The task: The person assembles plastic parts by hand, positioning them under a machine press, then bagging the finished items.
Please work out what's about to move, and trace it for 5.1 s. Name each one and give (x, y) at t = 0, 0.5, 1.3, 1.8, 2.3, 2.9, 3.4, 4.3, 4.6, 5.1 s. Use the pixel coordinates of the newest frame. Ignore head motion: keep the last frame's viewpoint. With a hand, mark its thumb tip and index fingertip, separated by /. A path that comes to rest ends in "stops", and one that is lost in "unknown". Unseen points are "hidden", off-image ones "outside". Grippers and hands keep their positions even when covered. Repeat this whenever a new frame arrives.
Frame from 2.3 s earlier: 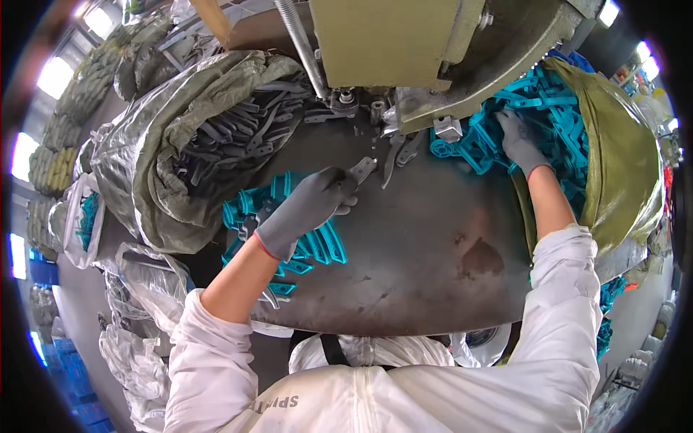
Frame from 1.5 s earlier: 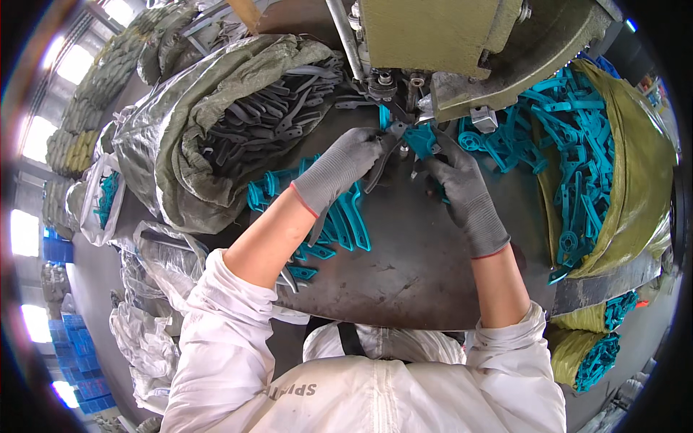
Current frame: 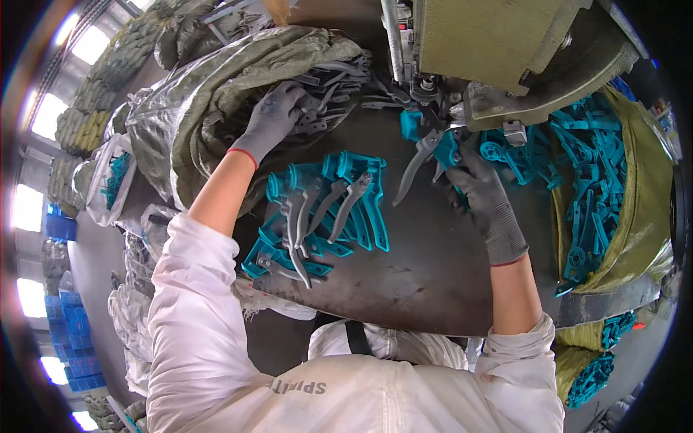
grey plastic lever: (416, 165) (425, 190) (357, 217) (357, 217) (357, 217) (357, 217) hidden hidden hidden hidden
teal plastic handle frame: (445, 149) (459, 165) (378, 208) (378, 208) (378, 208) (378, 208) hidden hidden hidden hidden
grey plastic lever: hidden (427, 162) (414, 154) (413, 155) (413, 167) (417, 177) hidden hidden (346, 207) (346, 207)
teal plastic handle frame: hidden hidden (500, 156) (464, 149) (450, 154) (456, 159) (380, 221) stops
grey plastic lever: hidden hidden hidden hidden hidden (378, 143) (408, 169) (422, 156) (422, 169) (423, 178)
teal plastic handle frame: hidden hidden (530, 160) (530, 160) (530, 160) (530, 160) (528, 160) (450, 150) (453, 151) (447, 156)
left hand: (298, 109)/(304, 92) (421, 164)/(414, 164) (424, 143)/(422, 158) (422, 154)/(421, 156) (271, 104)/(278, 89) (374, 158)/(368, 132) (403, 182)/(391, 180) (425, 163)/(429, 172) (306, 112)/(285, 89) (319, 112)/(312, 103)
right hand: (449, 173)/(451, 146) (453, 178)/(450, 167) (481, 165)/(479, 140) (453, 163)/(455, 135) (443, 167)/(447, 140) (448, 177)/(446, 159) (519, 152)/(519, 154) (448, 167)/(448, 141) (452, 173)/(455, 142) (454, 178)/(451, 155)

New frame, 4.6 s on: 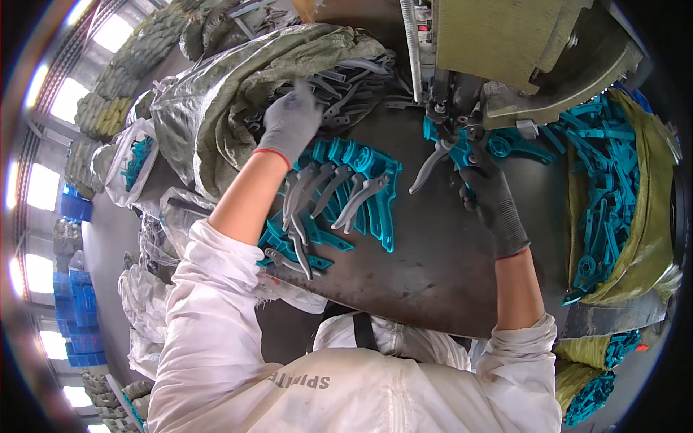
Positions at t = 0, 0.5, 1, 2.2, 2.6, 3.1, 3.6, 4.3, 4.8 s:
grey plastic lever: (430, 166) (430, 173) hidden hidden (358, 190) (358, 190) (358, 190) hidden hidden
teal plastic handle frame: (460, 149) (455, 154) (384, 187) (384, 187) (384, 187) (384, 187) (384, 187) hidden hidden
grey plastic lever: hidden (340, 101) (421, 161) (424, 153) (431, 163) (428, 167) (427, 173) hidden hidden
teal plastic handle frame: (520, 147) (520, 147) (520, 147) (459, 143) (461, 147) (456, 148) (455, 154) (382, 208) (382, 208)
grey plastic lever: hidden hidden hidden hidden hidden hidden (400, 135) (419, 149) (406, 158)
teal plastic handle frame: hidden hidden hidden hidden hidden hidden hidden (535, 141) (549, 135)
left hand: (321, 109)/(301, 86) (333, 108)/(327, 99) (414, 181)/(421, 160) (435, 149)/(429, 156) (343, 107)/(336, 103) (274, 111)/(278, 94) (395, 141)/(392, 129) (432, 151)/(429, 157) (415, 154)/(406, 161)
right hand: (460, 172)/(465, 142) (461, 176)/(460, 154) (489, 163)/(483, 146) (459, 160)/(459, 136) (456, 164)/(454, 140) (457, 165)/(456, 142) (454, 172)/(450, 159) (541, 138)/(546, 114) (541, 157)/(555, 126)

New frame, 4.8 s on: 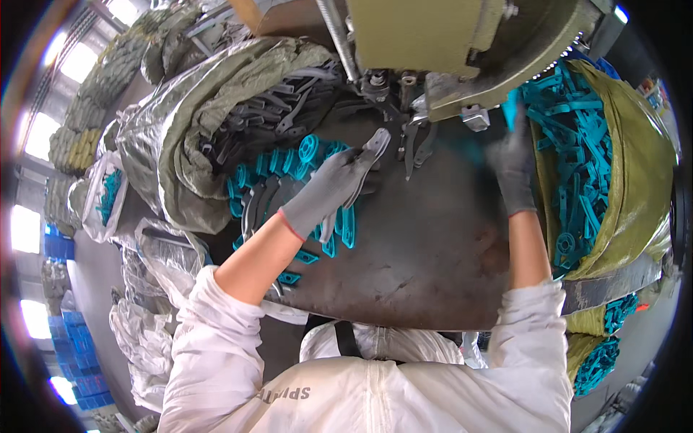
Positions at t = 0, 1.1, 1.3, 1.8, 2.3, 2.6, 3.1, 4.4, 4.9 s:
grey plastic lever: (366, 160) (391, 161) (391, 162) (397, 168) (388, 157) (346, 211) stops
teal plastic handle frame: (509, 117) (394, 146) (396, 148) (394, 152) (401, 148) (333, 212) stops
grey plastic lever: hidden hidden hidden hidden hidden (252, 136) (256, 91) (385, 147) (393, 149)
teal plastic handle frame: hidden (362, 126) (362, 126) (362, 126) (362, 126) (362, 126) (426, 131) (439, 140) (410, 144)
grey plastic lever: (410, 149) hidden hidden hidden hidden (407, 157) (427, 166) stops
left hand: (371, 156)/(366, 164) (376, 157)/(372, 163) (279, 122)/(281, 112) (260, 142)/(264, 119) (266, 133)/(251, 121) (250, 147)/(242, 132) (256, 124)/(261, 116) (397, 137)/(385, 157) (391, 162)/(382, 172)
right hand: (506, 139)/(517, 107) (422, 167)/(420, 141) (421, 166)/(423, 140) (425, 168)/(421, 149) (410, 171)/(414, 149) (425, 124)/(426, 119) (456, 140)/(451, 119) (442, 144)/(439, 131) (421, 162)/(418, 139)

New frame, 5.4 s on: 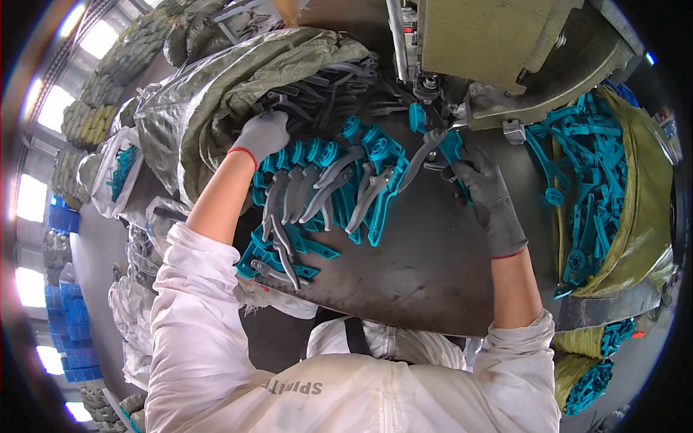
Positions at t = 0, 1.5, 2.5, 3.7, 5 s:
grey plastic lever: (420, 158) hidden (356, 171) hidden hidden
teal plastic handle frame: (452, 147) (390, 133) (390, 133) hidden hidden
teal plastic handle frame: hidden (525, 152) (450, 150) hidden hidden
grey plastic lever: hidden hidden hidden (453, 178) (421, 154)
teal plastic handle frame: hidden hidden hidden (576, 274) (453, 146)
left hand: (282, 132)/(279, 123) (423, 139)/(407, 151) (304, 117)/(300, 110) (418, 193)/(444, 180) (417, 161)/(412, 152)
right hand: (455, 166)/(453, 147) (518, 173)/(524, 162) (453, 172)/(453, 148) (585, 264)/(597, 262) (449, 154)/(444, 154)

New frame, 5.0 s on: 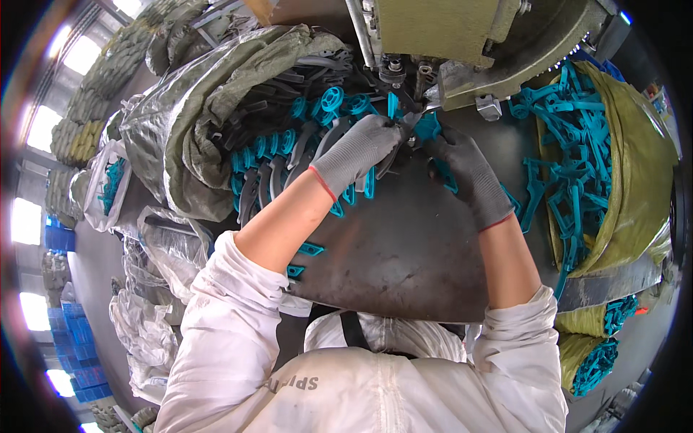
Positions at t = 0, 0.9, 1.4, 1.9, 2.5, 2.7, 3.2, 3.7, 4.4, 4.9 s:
grey plastic lever: (398, 141) (401, 153) (404, 152) (363, 125) (359, 157) (357, 150) (361, 273) hidden hidden hidden
teal plastic handle frame: (429, 130) (426, 135) (429, 133) (365, 100) (361, 113) (364, 110) (385, 216) hidden hidden hidden
bunch of teal and grey assembled handles: (301, 168) (301, 168) (298, 182) (304, 175) (319, 154) (314, 154) (293, 202) (158, 275) (201, 301) hidden
white woven sack: (175, 247) (175, 247) (175, 247) (175, 247) (175, 247) (175, 247) (175, 247) (175, 247) (198, 280) (170, 258)
left hand: (394, 149)/(389, 140) (229, 286)/(228, 280) (264, 265)/(257, 263) (244, 239)/(245, 224) (266, 185)/(248, 177) (276, 189)/(242, 184) (250, 268)/(260, 247) (176, 294)/(178, 281) (228, 338)/(198, 323) (211, 225)/(209, 216)
right hand: (425, 138)/(420, 138) (433, 151)/(427, 139) (429, 157)/(420, 147) (372, 131)/(366, 113) (347, 148)/(348, 128) (345, 153)/(348, 131) (377, 255)/(367, 214) (177, 288)/(164, 260) (237, 310)/(227, 302) (276, 298)/(257, 282)

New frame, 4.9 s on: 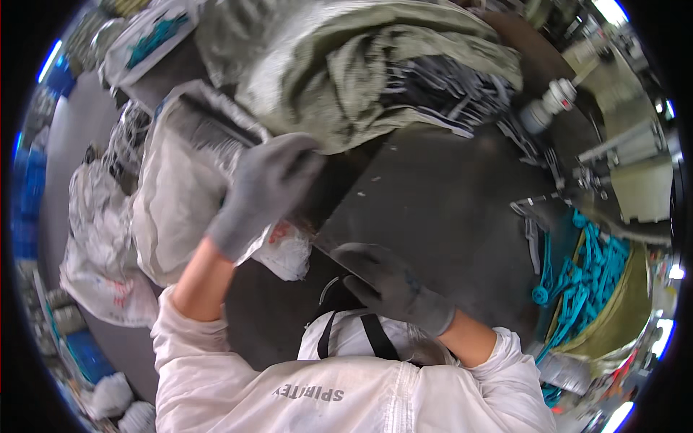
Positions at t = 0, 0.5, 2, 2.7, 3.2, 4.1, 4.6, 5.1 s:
grey plastic lever: hidden hidden (512, 190) (520, 205) (519, 223) (458, 220) stops
teal plastic handle frame: hidden (567, 275) (534, 198) (537, 199) (533, 208) (477, 203) stops
grey plastic lever: hidden (518, 209) hidden (475, 207) (507, 187) (515, 190) stops
teal plastic handle frame: hidden hidden hidden hidden hidden (573, 245) (541, 204) (537, 198)
left hand: (318, 161)/(318, 147) (420, 120)/(430, 107) (525, 191)/(512, 200) (467, 207)/(472, 189) (494, 193)/(500, 182) (519, 193)/(507, 197) (531, 189)/(515, 195) (521, 187)/(508, 187)
right hand: (350, 281)/(339, 255) (559, 290)/(561, 283) (538, 216)/(536, 197) (536, 218)/(536, 200) (528, 229)/(528, 213) (559, 269)/(571, 258) (542, 215)/(541, 202) (539, 215)/(534, 198)

